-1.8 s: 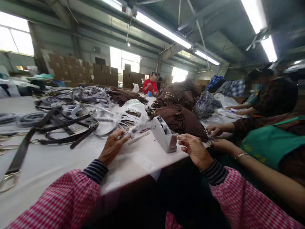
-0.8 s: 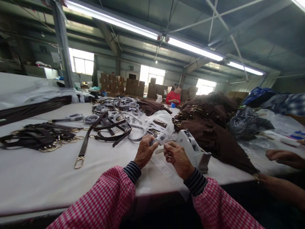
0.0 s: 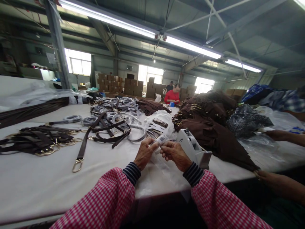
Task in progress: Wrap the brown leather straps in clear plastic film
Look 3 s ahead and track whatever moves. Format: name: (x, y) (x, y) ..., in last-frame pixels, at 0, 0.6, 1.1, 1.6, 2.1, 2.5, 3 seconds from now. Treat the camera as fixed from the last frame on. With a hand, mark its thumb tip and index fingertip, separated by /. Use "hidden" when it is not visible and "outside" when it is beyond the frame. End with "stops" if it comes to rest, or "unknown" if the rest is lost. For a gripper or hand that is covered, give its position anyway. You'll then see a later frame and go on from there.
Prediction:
coiled brown strap in clear film: (161, 141) (160, 140) (158, 151) (161, 157) (155, 145) hidden hidden
left hand: (159, 142)/(157, 146) (160, 141)/(157, 147) (158, 139)/(157, 147) (161, 140)/(160, 149) (142, 131)/(145, 140) (138, 134)/(139, 136) (143, 143)/(146, 141)
right hand: (159, 147)/(162, 149) (157, 143)/(158, 144) (162, 144)/(158, 145) (162, 145)/(160, 147) (157, 136)/(160, 134) (149, 135)/(151, 135) (162, 150)/(160, 151)

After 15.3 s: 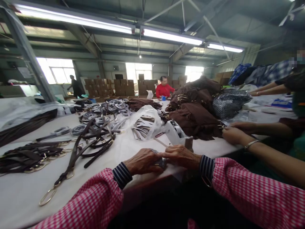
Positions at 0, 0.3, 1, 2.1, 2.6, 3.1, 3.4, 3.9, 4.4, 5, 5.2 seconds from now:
long brown leather strap with gold clasp: (161, 163) (160, 162) (158, 155) (155, 150) (145, 139) (143, 143) (144, 141) (143, 138) (142, 139) (149, 140) (152, 143)
short brown strap piece in clear film: (161, 142) (161, 142) (161, 142) hidden hidden (156, 140) (156, 141) (157, 135) (152, 135) (159, 151) hidden
left hand: (162, 169)/(157, 165) (163, 170)/(161, 163) (159, 167)/(161, 161) (155, 158)/(156, 157) (143, 136)/(141, 146) (142, 135)/(143, 139) (143, 136)/(145, 138) (140, 134)/(143, 133) (140, 134)/(144, 134) (150, 141)/(150, 145) (154, 148)/(152, 151)
right hand: (166, 159)/(157, 155) (165, 159)/(160, 158) (165, 158)/(160, 159) (157, 147)/(158, 150) (153, 142)/(153, 139) (154, 135)/(156, 136) (160, 133)/(162, 128) (161, 133)/(165, 134) (154, 134)/(158, 135) (154, 149)/(151, 152) (158, 153)/(156, 155)

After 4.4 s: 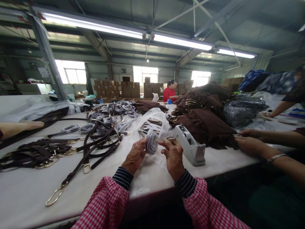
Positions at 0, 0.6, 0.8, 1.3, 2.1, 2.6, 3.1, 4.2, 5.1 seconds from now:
long brown leather strap with gold clasp: (152, 143) (159, 144) (161, 148) (161, 152) (160, 154) (159, 149) (159, 152) (159, 151) (162, 155)
short brown strap piece in clear film: (162, 140) (170, 158) hidden hidden hidden hidden hidden hidden hidden
left hand: (150, 138)/(153, 138) (160, 146)/(159, 150) (164, 154)/(161, 157) (164, 159)/(163, 164) (163, 158)/(160, 154) (162, 156)/(162, 157) (163, 155)/(160, 155) (161, 155)/(160, 156) (165, 160)/(160, 155)
right hand: (165, 138)/(168, 140) (164, 156)/(161, 158) (168, 159)/(165, 162) (174, 158)/(166, 162) (162, 154)/(161, 156) (161, 153)/(162, 155) (164, 148)/(162, 151) (171, 153)/(172, 158) (164, 157)/(162, 158)

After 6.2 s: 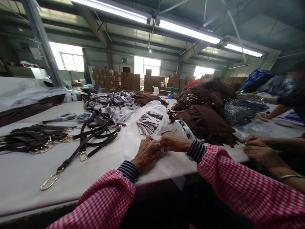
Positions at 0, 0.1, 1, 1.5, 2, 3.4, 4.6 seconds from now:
long brown leather strap with gold clasp: (160, 146) (159, 146) (154, 141) (155, 139) (157, 141) (154, 138) (152, 139)
left hand: (164, 154)/(163, 152) (163, 153)/(162, 151) (158, 141)/(155, 146) (156, 141)/(155, 144) (159, 145)/(156, 146) (156, 140)/(154, 142) (159, 141)/(153, 142)
right hand: (164, 147)/(164, 150) (164, 146)/(163, 150) (159, 143)/(156, 142) (159, 143)/(155, 141) (200, 129)/(197, 126) (201, 154)/(209, 159) (156, 139)/(161, 144)

